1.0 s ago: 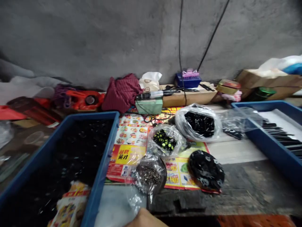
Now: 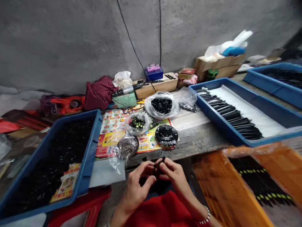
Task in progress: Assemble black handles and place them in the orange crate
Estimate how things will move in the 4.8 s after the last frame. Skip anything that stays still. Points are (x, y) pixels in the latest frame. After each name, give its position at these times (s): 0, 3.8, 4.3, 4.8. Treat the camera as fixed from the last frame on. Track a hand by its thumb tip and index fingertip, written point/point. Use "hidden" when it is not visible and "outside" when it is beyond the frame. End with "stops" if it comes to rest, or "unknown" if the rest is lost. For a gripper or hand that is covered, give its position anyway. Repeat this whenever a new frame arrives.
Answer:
black plastic handle: (158, 168) hidden (127, 156) (137, 154)
right hand: (160, 165)/(157, 169) (142, 124)/(140, 126) (145, 123)/(142, 124) (136, 174)/(134, 173)

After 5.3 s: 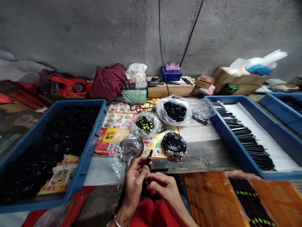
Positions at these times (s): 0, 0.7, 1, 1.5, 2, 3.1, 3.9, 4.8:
black plastic handle: (149, 164) (158, 170) (158, 171) (161, 175) (162, 176) (159, 180) (161, 178) (164, 176)
left hand: (149, 166)/(146, 159) (156, 174)/(156, 167) (157, 177)/(158, 170) (158, 180)/(159, 174) (160, 180)/(160, 174) (157, 185)/(159, 178) (159, 181)/(160, 175) (164, 183)/(162, 176)
right hand: (148, 185)/(144, 181) (159, 172)/(158, 167) (161, 174)/(160, 170) (163, 176)/(162, 176) (165, 174)/(166, 172) (162, 183)/(163, 174) (164, 172)/(162, 165) (165, 179)/(168, 182)

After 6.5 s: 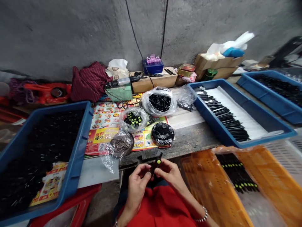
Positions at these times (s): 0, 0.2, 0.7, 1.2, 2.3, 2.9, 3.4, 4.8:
black plastic handle: (157, 167) (159, 169) (158, 171) (161, 178) (180, 163) (169, 175) (164, 171) (171, 178)
small black piece with green button: (159, 162) (161, 165) (160, 166) (163, 169) (181, 160) (172, 169) (166, 166) (172, 168)
left hand: (151, 172)/(151, 168) (154, 174)/(153, 169) (149, 175)/(151, 169) (159, 181)/(151, 171) unknown
right hand: (155, 169)/(155, 165) (154, 173)/(152, 167) (155, 174)/(152, 171) (163, 174)/(156, 168) (179, 172)/(175, 168) (169, 178)/(165, 178) (162, 176)/(162, 178) (174, 172)/(165, 167)

